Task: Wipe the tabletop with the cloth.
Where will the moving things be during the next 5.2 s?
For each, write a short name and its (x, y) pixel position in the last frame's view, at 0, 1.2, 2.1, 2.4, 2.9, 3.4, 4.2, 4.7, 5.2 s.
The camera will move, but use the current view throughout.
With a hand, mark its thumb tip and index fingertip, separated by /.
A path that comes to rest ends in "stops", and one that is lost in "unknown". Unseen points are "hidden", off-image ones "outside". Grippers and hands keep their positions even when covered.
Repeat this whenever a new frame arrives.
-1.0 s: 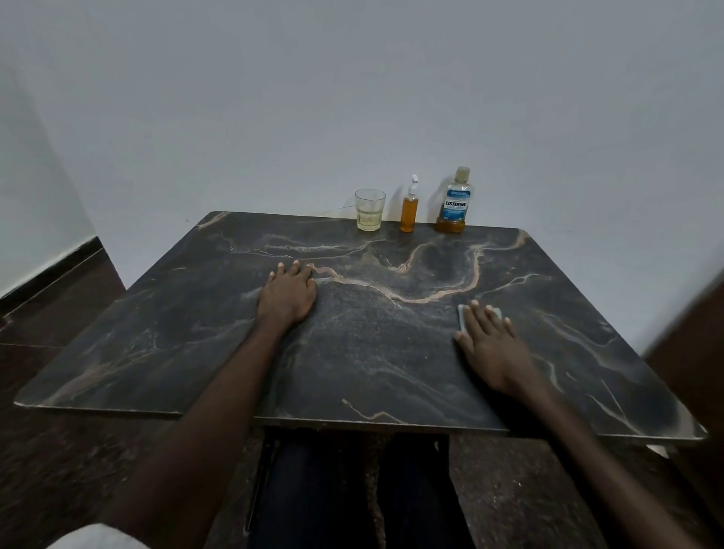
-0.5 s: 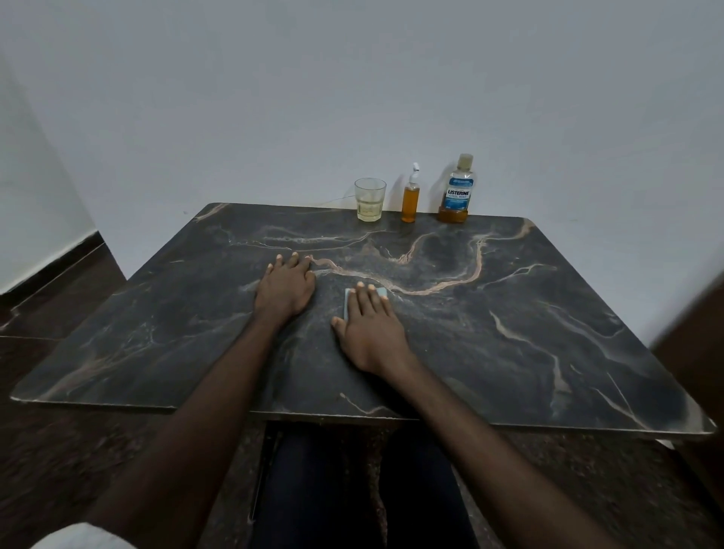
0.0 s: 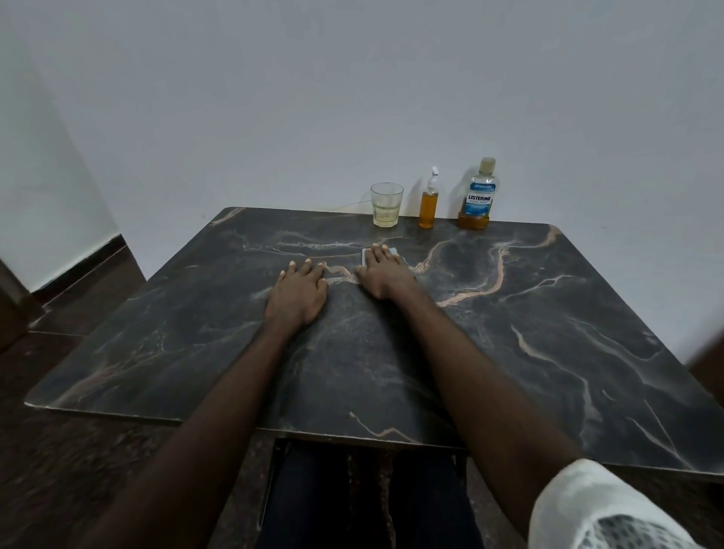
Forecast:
folded light blue cloth: (381, 259) (519, 315) (387, 303) (388, 298) (381, 286) (353, 270) (325, 248) (332, 236) (339, 227)
left hand: (321, 279)/(320, 263) (320, 278)/(319, 263) (333, 277)/(327, 279) (420, 298)/(402, 276) (407, 297)/(394, 271) (374, 278)/(366, 256) (343, 256)/(338, 237) (347, 242)/(341, 228) (348, 229)/(348, 220)
right hand: (358, 266)/(371, 248) (491, 320)/(508, 296) (386, 284)/(391, 277) (428, 298)/(430, 284) (425, 298)/(431, 280) (424, 296)/(432, 278) (366, 270)/(382, 253) stops

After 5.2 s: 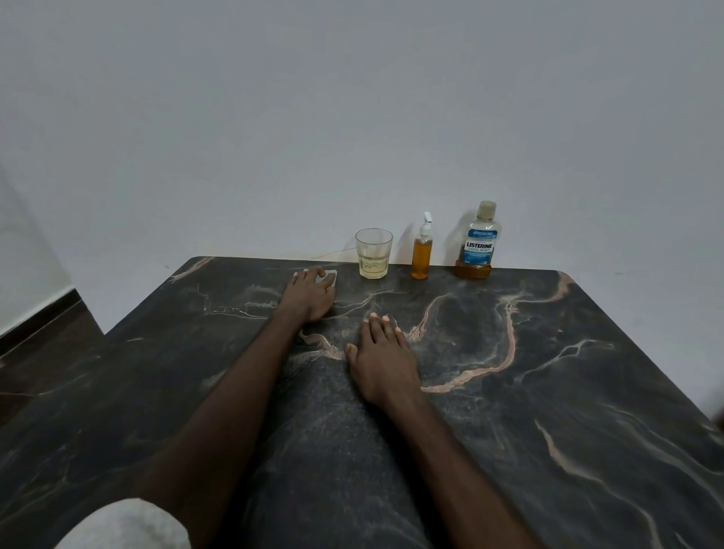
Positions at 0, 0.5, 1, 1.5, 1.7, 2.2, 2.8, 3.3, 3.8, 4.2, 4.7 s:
folded light blue cloth: (319, 282) (323, 273) (330, 271) (331, 270) (331, 270) (332, 271) (328, 278) stops
left hand: (330, 284)/(331, 272) (337, 278)/(334, 264) (344, 276)/(341, 262) (346, 275)/(343, 260) (346, 274)/(343, 260) (345, 269)/(341, 259) (337, 318)/(331, 300) (330, 355)/(322, 333) (327, 358)/(323, 339) (343, 364)/(325, 340) (381, 351)/(337, 306)
right hand: (350, 341)/(368, 314) (350, 341)/(368, 313) (350, 341)/(368, 313) (350, 341)/(368, 314) (350, 341)/(368, 314) (350, 340)/(368, 312) (356, 339)/(369, 316) (355, 359)/(359, 350) (384, 400)/(402, 354) (406, 407)/(420, 359) (469, 383)/(485, 338)

